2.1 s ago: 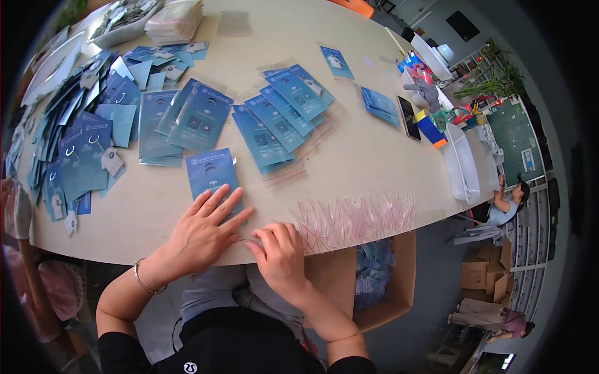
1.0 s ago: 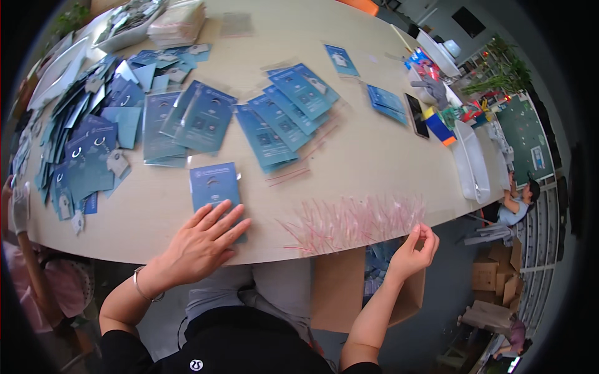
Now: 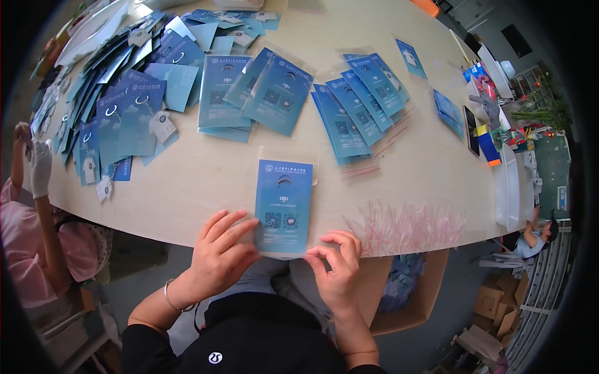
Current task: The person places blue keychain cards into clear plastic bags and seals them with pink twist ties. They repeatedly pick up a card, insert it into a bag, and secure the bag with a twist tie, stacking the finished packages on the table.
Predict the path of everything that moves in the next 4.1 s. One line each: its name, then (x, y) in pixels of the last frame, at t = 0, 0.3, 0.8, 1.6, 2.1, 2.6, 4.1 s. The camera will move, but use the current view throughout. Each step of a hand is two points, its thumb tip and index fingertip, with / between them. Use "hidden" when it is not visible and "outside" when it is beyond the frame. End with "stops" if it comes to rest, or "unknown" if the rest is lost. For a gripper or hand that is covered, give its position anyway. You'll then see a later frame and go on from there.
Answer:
blue keychain card in clear bag: (284, 207) (284, 206) (284, 206) (284, 200) (250, 92) (262, 84) (262, 84)
blue keychain card in clear bag: (331, 133) (331, 133) (331, 133) (331, 133) (336, 129) (286, 188) (284, 187)
thin pink and clear strip: hidden hidden hidden hidden hidden (307, 242) (465, 239)
left hand: (253, 257)/(248, 251) (252, 251)/(246, 250) (254, 247)/(248, 250) (281, 261)/(304, 239) (253, 156)/(279, 131) (286, 234)/(305, 207) (277, 246)/(304, 223)
right hand: (303, 255)/(313, 253) (304, 252)/(316, 252) (306, 248)/(314, 252) (310, 243)/(313, 238) (344, 164)/(348, 159) (279, 260)/(276, 249) (469, 244)/(469, 243)

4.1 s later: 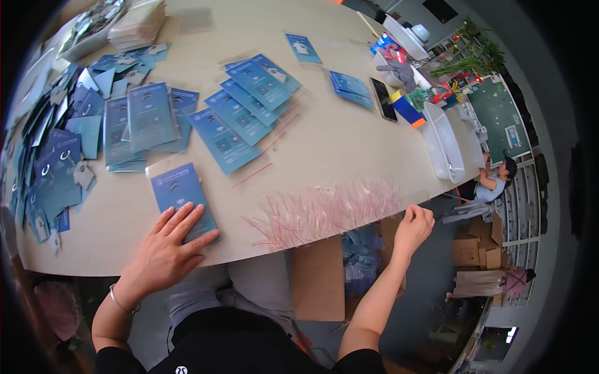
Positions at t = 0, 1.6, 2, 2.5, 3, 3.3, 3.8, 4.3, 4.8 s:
blue keychain card in clear bag: (184, 204) (184, 220) (183, 220) (183, 222) (184, 221) (185, 221) (185, 221) (180, 219) (131, 122)
blue keychain card in clear bag: (223, 140) (223, 140) (223, 140) (223, 140) (223, 140) (223, 140) (223, 140) (223, 140) (204, 169)
thin pink and clear strip: (253, 174) (253, 174) (253, 174) (253, 174) (253, 174) (253, 174) (253, 174) (253, 174) (237, 212)
left hand: (199, 259)/(215, 233) (181, 268)/(171, 263) (179, 269)/(169, 262) (179, 270)/(168, 264) (176, 267)/(167, 266) (175, 267)/(168, 269) (174, 265)/(168, 267) (204, 278)/(214, 253) (147, 188)/(159, 164)
right hand: (408, 209)/(408, 207) (223, 265)/(226, 257) (222, 261)/(225, 256) (219, 260)/(227, 253) (221, 259)/(228, 253) (220, 257)/(229, 253) (220, 256)/(230, 254) (227, 248)/(233, 241) (186, 254)/(199, 209)

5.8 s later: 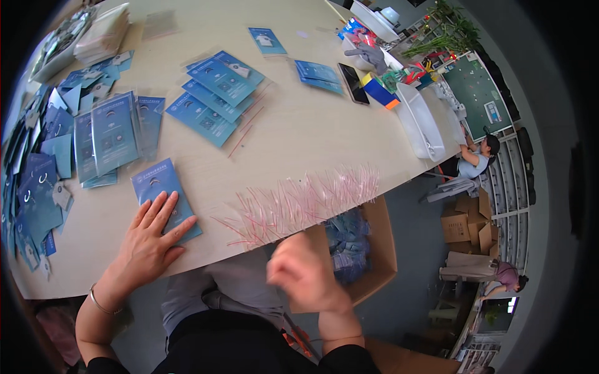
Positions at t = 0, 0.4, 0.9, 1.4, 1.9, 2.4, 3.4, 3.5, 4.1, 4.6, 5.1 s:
blue keychain card in clear bag: (166, 199) (170, 200) (173, 224) (169, 230) (171, 227) (154, 225) (168, 224) (168, 224) (168, 218) (123, 204) (126, 122)
blue keychain card in clear bag: (201, 120) (201, 120) (201, 120) (201, 120) (201, 120) (201, 120) (201, 120) (201, 120) (201, 120) (207, 114) (182, 196)
thin pink and clear strip: (337, 201) (385, 180) hidden hidden hidden hidden hidden hidden hidden hidden hidden
left hand: (181, 250)/(192, 219) (181, 252)/(196, 220) (191, 274)/(203, 243) (174, 284)/(167, 275) (168, 276)/(160, 275) (167, 278)/(160, 275) (166, 273)/(158, 274) (166, 272)/(158, 273) (192, 278)/(197, 254) (152, 264)/(161, 252) (162, 198)/(176, 169)
right hand: (278, 266)/(284, 265) (389, 189)/(390, 191) (225, 263)/(215, 254) (213, 265)/(217, 261) (213, 261)/(222, 257) (210, 260)/(213, 251) (207, 261)/(219, 259) (207, 260)/(219, 259) (211, 255)/(221, 251) (233, 152)/(232, 130) (177, 260)/(177, 236)

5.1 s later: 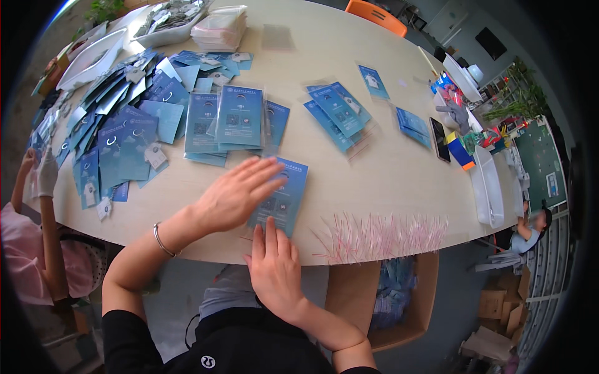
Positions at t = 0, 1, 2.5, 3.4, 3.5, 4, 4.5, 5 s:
blue keychain card in clear bag: (279, 198) (272, 205) (271, 218) (279, 219) (281, 219) (284, 217) (272, 226) (273, 225)
left hand: (255, 195)/(276, 174) (262, 248)/(287, 228) (267, 261)/(292, 238) (246, 268)/(246, 260) (247, 265)/(247, 255) (251, 263)/(250, 254) (245, 269)/(238, 260) (239, 265)/(237, 263)
right hand: (251, 253)/(260, 232) (294, 262)/(300, 259) (312, 264)/(299, 249) (292, 265)/(298, 264) (292, 264)/(299, 263) (298, 261)/(304, 262) (291, 267)/(297, 267) (288, 267)/(298, 267)

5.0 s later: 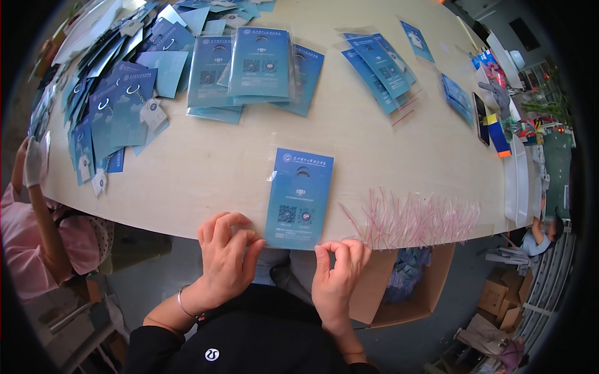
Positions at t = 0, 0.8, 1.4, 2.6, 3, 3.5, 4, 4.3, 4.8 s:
blue keychain card in clear bag: (299, 199) (300, 201) (303, 198) (249, 55) stops
blue keychain card in clear bag: (370, 82) (370, 82) (370, 82) (301, 170) (279, 182) (279, 177) (278, 175) (275, 176) (281, 191)
thin pink and clear strip: hidden hidden hidden hidden (305, 242) (301, 249) (475, 227) (472, 224) hidden
left hand: (256, 242)/(253, 240) (257, 242)/(252, 241) (287, 258)/(313, 244) (268, 240)/(286, 225) (289, 225)/(311, 197) (291, 232)/(315, 202) (281, 229)/(307, 198) (280, 230)/(306, 199) (284, 243)/(307, 202)
right hand: (312, 247)/(323, 248) (316, 245)/(325, 246) (329, 246)/(329, 244) (291, 225)/(294, 217) (303, 265)/(303, 256) (311, 265)/(319, 260) (474, 236)/(472, 238) (474, 239)/(473, 238) (320, 248)/(316, 240)

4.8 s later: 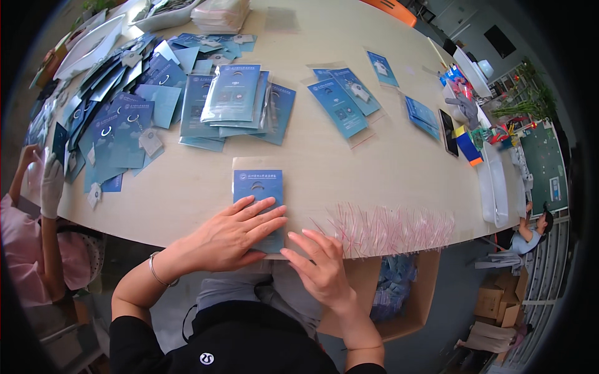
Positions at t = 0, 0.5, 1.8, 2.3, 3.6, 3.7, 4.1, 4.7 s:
blue keychain card in clear bag: (258, 210) (261, 216) (267, 215) (269, 214) (266, 211) (265, 212) (256, 222) (254, 190)
left hand: (263, 256)/(281, 219) (235, 266)/(236, 259) (238, 257)/(234, 248) (235, 251)/(232, 249) (260, 264)/(279, 243) (264, 267)/(283, 243) (258, 266)/(272, 258) (204, 200)/(206, 174)
right hand: (296, 260)/(291, 252) (283, 259)/(288, 256) (284, 258)/(294, 258) (287, 257)/(296, 259) (292, 253)/(300, 249) (293, 252)/(298, 249) (317, 272)/(315, 275) (311, 269)/(313, 273)

